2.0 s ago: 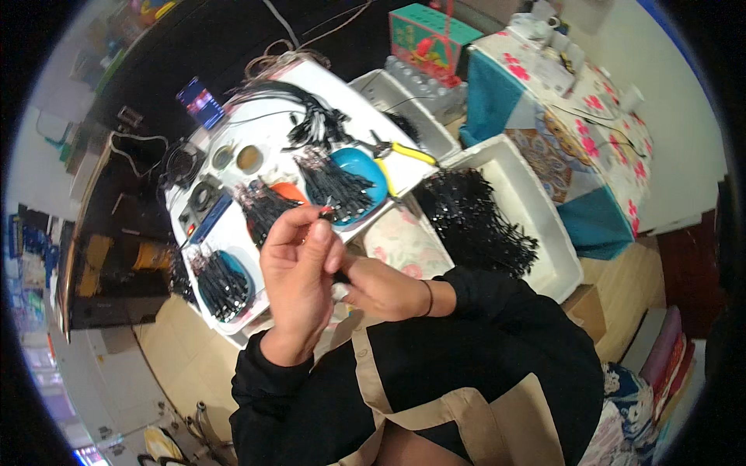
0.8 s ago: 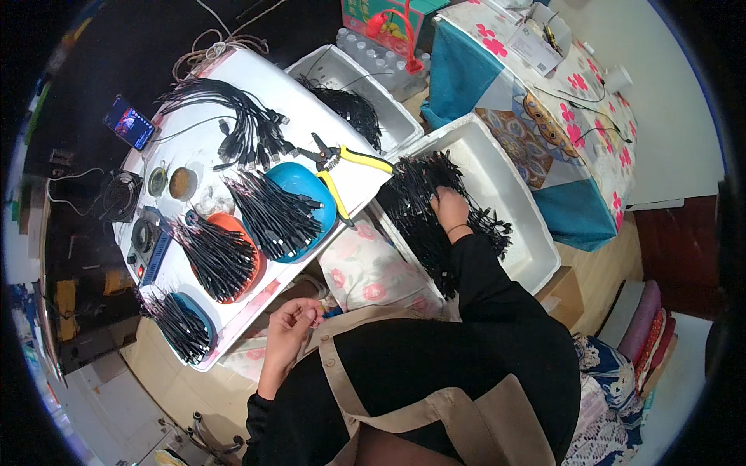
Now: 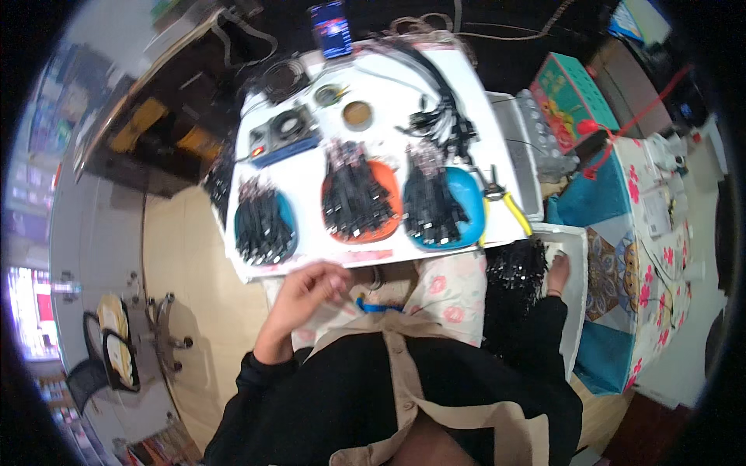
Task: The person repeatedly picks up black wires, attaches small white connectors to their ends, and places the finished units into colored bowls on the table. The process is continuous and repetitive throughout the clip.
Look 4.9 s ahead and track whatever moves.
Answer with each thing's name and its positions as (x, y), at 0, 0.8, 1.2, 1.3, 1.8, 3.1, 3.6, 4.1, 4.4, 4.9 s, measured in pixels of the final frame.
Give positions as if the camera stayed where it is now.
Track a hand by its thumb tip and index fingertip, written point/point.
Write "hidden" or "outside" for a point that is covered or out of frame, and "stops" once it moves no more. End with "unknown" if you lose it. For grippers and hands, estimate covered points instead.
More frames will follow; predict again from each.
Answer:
short black wire: hidden hidden (257, 218) (260, 222) (308, 270) (337, 325) (366, 315) (332, 288) (335, 285) (341, 326)
short black wire: hidden hidden hidden hidden (342, 264) (428, 282) (370, 320) (336, 303) hidden hidden
left hand: (334, 279)/(342, 275) (274, 203)/(271, 206) (246, 198)/(248, 195) (245, 197)/(249, 195) (289, 225)/(305, 225) (336, 289)/(340, 289) (367, 278)/(374, 280) (325, 261)/(328, 260) (334, 270)/(337, 264) (344, 295)/(355, 293)
right hand: (556, 254)/(558, 251) (382, 173)/(392, 173) (383, 172)/(391, 171) (380, 170)/(388, 169) (345, 275)/(355, 273) (419, 301)/(416, 292) (382, 339)/(376, 333) (360, 266)/(353, 251) (348, 266)/(347, 256) (358, 299)/(363, 289)

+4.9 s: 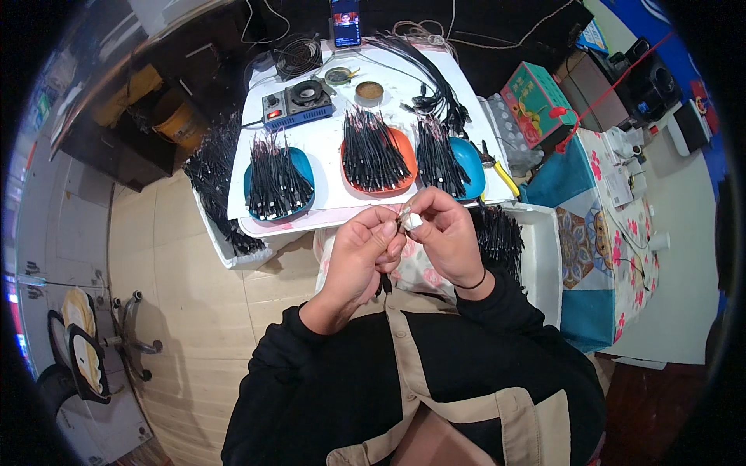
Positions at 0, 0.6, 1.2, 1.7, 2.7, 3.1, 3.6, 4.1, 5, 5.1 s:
short black wire: (387, 256) (395, 250) (399, 266) (407, 249) (393, 237) (405, 216) (412, 231) (412, 222) (414, 242) (415, 240)
short black wire: hidden hidden hidden hidden (457, 165) (451, 172) (415, 237) hidden hidden hidden
left hand: (392, 221)/(401, 220) (397, 222)/(401, 218) (405, 225)/(413, 225) (414, 235)/(423, 227) (400, 207)/(409, 204) (409, 180)/(416, 172) (416, 192)/(424, 183) (415, 199)/(422, 195) (422, 217)/(429, 213) (422, 216)/(430, 214)
right hand: (409, 222)/(409, 215) (416, 235)/(424, 225) (423, 220)/(418, 213) (428, 218)/(410, 211) (460, 155)/(462, 157) (459, 163)/(460, 156) (423, 216)/(424, 207) (432, 196)/(429, 188) (439, 207)/(427, 196) (438, 207)/(426, 196)

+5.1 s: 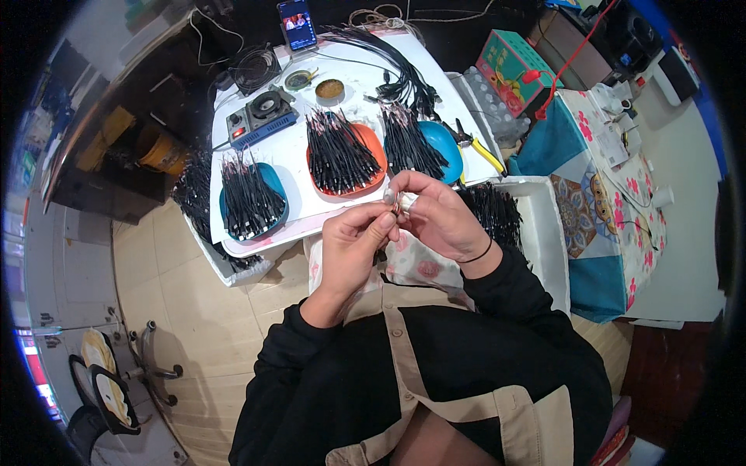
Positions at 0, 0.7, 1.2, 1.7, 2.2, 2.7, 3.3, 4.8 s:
short black wire: (385, 242) (383, 228) (362, 205) (341, 221) (336, 239) (333, 252) (282, 186) (366, 268)
long black USB cable: hidden hidden (389, 70) (372, 71) (395, 50) (413, 46) (326, 201) (392, 300)
left hand: (389, 215)/(398, 211) (390, 212)/(395, 204) (360, 189)/(366, 184) (336, 193)/(344, 193) (325, 204)/(335, 207) (314, 212)/(326, 214) (247, 147)/(261, 138) (353, 220)/(365, 214)
right hand: (403, 203)/(390, 194) (398, 193)/(386, 186) (382, 68)/(382, 67) (382, 67)/(381, 68) (394, 12)/(398, 12) (394, 1)/outside (366, 249)/(368, 241) (378, 218)/(377, 208)

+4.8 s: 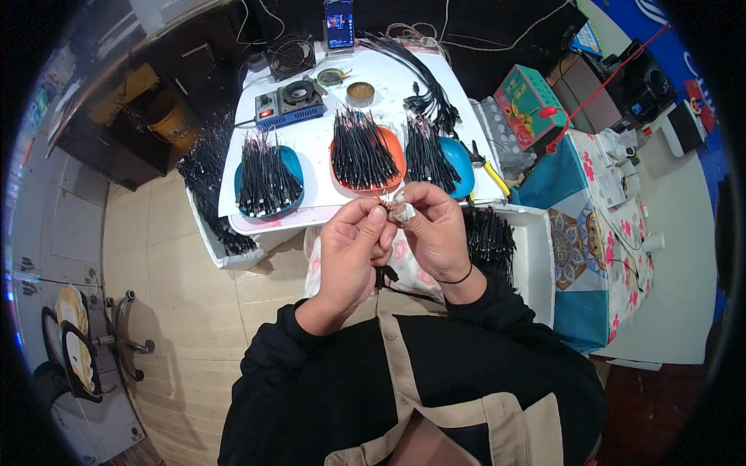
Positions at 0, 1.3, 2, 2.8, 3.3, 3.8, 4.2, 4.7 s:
short black wire: (382, 256) (381, 266) (384, 267) (381, 271) (367, 284) (369, 275) (343, 261) (372, 265)
left hand: (379, 209)/(389, 205) (385, 226)/(395, 218) (394, 245)/(404, 238) (396, 237)/(401, 235) (390, 250)/(399, 253) (397, 250)/(402, 255) (385, 268)/(401, 246) (391, 263)/(396, 251)
right hand: (401, 211)/(400, 202) (406, 220)/(399, 211) (409, 222)/(394, 210) (400, 227)/(415, 222) (422, 248)/(413, 220) (418, 251)/(416, 239) (412, 250)/(404, 249) (419, 253)/(416, 242)

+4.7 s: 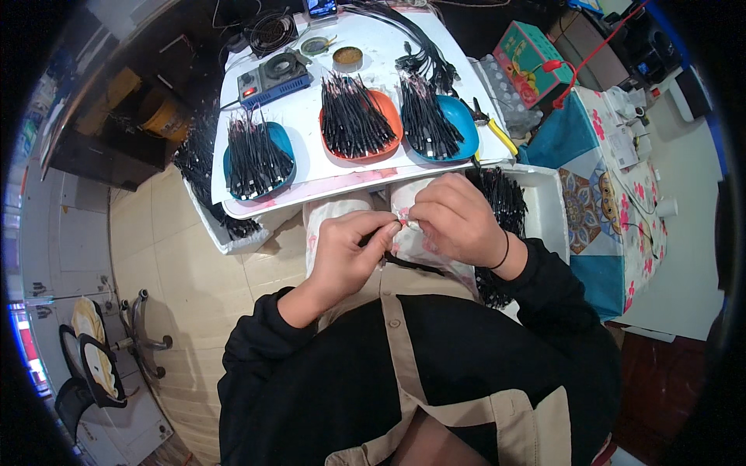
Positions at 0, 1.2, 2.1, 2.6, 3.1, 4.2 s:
short black wire: (371, 239) (363, 272) (377, 247) (369, 264) (387, 236) hidden
long black USB cable: (414, 266) (408, 267) (409, 266) (407, 261) (412, 257) (308, 132)
left hand: (392, 235)/(397, 222) (363, 250)/(372, 241) (377, 243)/(386, 240) (378, 243)/(386, 238) (384, 239)/(395, 230) (345, 57)/(346, 54)
right hand: (422, 223)/(417, 211) (425, 220)/(419, 205) (410, 239)/(404, 224) (411, 242)/(403, 230) (413, 231)/(404, 220) (406, 200)/(395, 190)

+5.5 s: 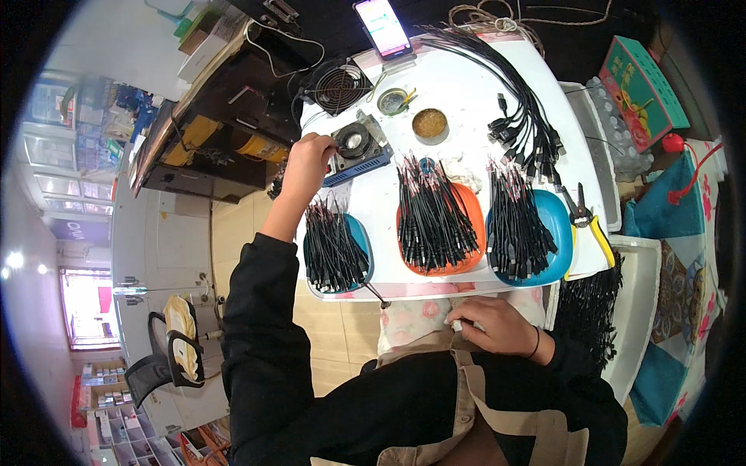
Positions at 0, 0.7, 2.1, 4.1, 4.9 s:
long black USB cable: (347, 259) (342, 252) (664, 323) hidden hidden
left hand: (332, 150)/(332, 145) (338, 142)/(338, 143) (443, 189)/(456, 164) (351, 206)/(340, 207) (354, 259)/(364, 252)
right hand: (462, 327)/(453, 318) (465, 322)/(458, 314) (642, 343)/(634, 343) (464, 185)/(473, 186) (442, 254)/(447, 247)

